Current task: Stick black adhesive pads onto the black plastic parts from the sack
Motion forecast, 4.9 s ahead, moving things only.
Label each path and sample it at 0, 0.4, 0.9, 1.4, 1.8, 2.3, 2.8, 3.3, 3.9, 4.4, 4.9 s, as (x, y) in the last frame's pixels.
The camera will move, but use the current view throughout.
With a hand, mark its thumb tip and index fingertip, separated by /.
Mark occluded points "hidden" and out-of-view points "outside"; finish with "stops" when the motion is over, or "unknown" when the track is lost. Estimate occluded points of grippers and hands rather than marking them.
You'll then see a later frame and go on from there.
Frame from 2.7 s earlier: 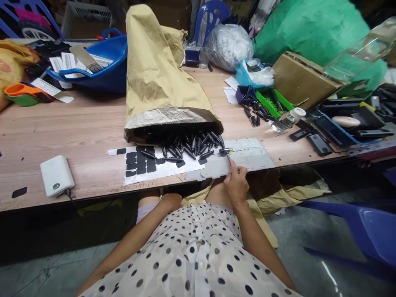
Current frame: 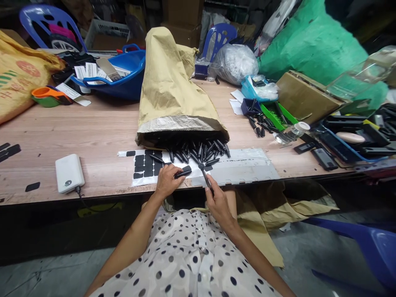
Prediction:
small hammer: (206, 177) (210, 175) (209, 176) (209, 175) (209, 175) (203, 179) (196, 180) (200, 179) (213, 176) stops
black plastic part: (196, 160) (196, 160) (196, 160) (194, 166) (195, 170) (191, 173) (188, 172) (189, 173) (195, 179) hidden hidden
left hand: (183, 176)/(183, 172) (185, 180)/(186, 177) (186, 204)/(187, 204) (188, 167)/(191, 162) (189, 172)/(190, 169) (188, 174)/(189, 171) (187, 174)/(188, 172) (187, 174)/(188, 172) (192, 181)/(191, 179) (193, 202)/(193, 203) (152, 163)/(157, 157)
right hand: (206, 188)/(203, 174) (210, 188)/(210, 174) (209, 188)/(209, 173) (209, 187)/(208, 172) (209, 187)/(208, 173) (205, 191)/(203, 176) (199, 191)/(194, 176) (203, 190)/(200, 175) (213, 189)/(213, 175) stops

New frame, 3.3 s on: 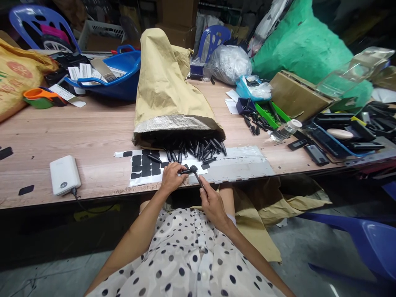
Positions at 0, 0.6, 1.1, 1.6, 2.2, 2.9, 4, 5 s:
small hammer: (198, 177) (210, 175) (210, 175) (209, 174) (209, 173) (200, 177) (205, 176) (206, 174)
black plastic part: (154, 158) (154, 158) (154, 158) (153, 161) (181, 178) (187, 170) (189, 171) hidden
left hand: (185, 173)/(186, 171) (190, 180)/(189, 178) (191, 200)/(191, 202) (149, 163)/(154, 157) (175, 181)/(180, 176) (186, 172)/(187, 169) (187, 174)/(187, 170) (181, 206)/(182, 205)
right hand: (201, 189)/(197, 174) (211, 188)/(210, 173) (211, 187)/(210, 173) (210, 188)/(211, 173) (210, 187)/(209, 172) (203, 188)/(198, 173) (207, 188)/(205, 175) (208, 186)/(206, 179)

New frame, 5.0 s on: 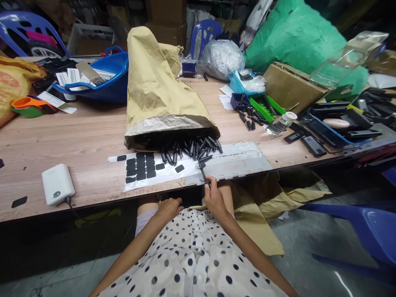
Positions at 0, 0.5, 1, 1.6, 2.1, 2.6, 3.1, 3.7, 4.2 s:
small hammer: (204, 173) (203, 174) (203, 174) (203, 174) (203, 174) (199, 175) (194, 177) (203, 175) hidden
black plastic part: (163, 157) (163, 157) (163, 157) (156, 160) (176, 168) (183, 170) (184, 170) (187, 170) (189, 182)
left hand: (180, 207)/(181, 205) (163, 156)/(161, 158) (161, 163)/(157, 162) (158, 162)/(154, 163) (171, 173)/(171, 171) (181, 172)/(183, 168) (182, 173)/(185, 168) (183, 173)/(184, 169) (184, 185)/(186, 182)

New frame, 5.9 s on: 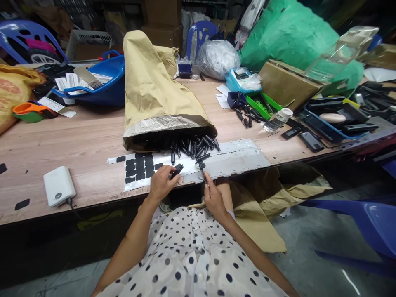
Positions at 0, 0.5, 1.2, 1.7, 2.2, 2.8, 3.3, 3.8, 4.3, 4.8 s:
small hammer: (204, 174) (200, 175) (189, 178) (199, 176) (200, 174) (200, 172) (200, 173) (190, 175) (179, 178) (186, 177)
black plastic part: (176, 172) (182, 170) (180, 171) (183, 171) (187, 187) hidden hidden hidden hidden hidden
black plastic part: (173, 157) (173, 157) (173, 157) (173, 157) (173, 157) (173, 157) (172, 158) (175, 170) stops
left hand: (175, 174)/(175, 172) (180, 173)/(180, 171) (180, 173)/(181, 171) (180, 173)/(180, 171) (181, 189)/(185, 185) (183, 199)/(181, 201) (172, 161)/(170, 163) (174, 172)/(173, 169) stops
right hand: (204, 185)/(202, 172) (202, 186)/(199, 172) (194, 189)/(187, 175) (202, 187)/(198, 173) unknown

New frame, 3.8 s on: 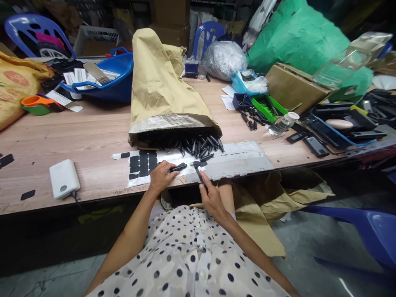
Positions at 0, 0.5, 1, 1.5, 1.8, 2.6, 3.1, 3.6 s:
small hammer: (193, 175) (182, 177) (189, 176) (197, 177) stops
black plastic part: (178, 168) (178, 168) (177, 168) (176, 166) (180, 178) hidden hidden hidden
left hand: (176, 171)/(176, 167) (174, 171)/(176, 168) (175, 171)/(176, 167) (174, 167)/(174, 167) (175, 181)/(177, 178) (184, 188)/(187, 191) (201, 158)/(203, 158) (185, 155)/(186, 152)

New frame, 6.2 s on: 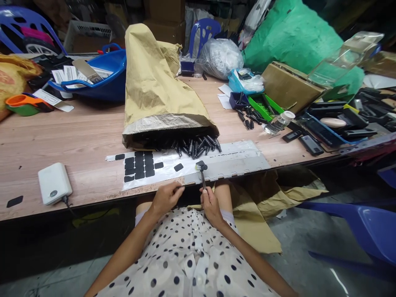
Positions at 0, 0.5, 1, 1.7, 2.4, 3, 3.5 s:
small hammer: hidden hidden hidden (194, 182) (201, 177) stops
black plastic part: hidden hidden (178, 173) (179, 172) (179, 173) (183, 197) hidden
left hand: (181, 187)/(181, 188) (153, 146)/(148, 145) (178, 175)/(178, 172) (178, 174)/(179, 171) (179, 174)/(178, 171) (180, 199)/(183, 197) (179, 181)/(180, 183)

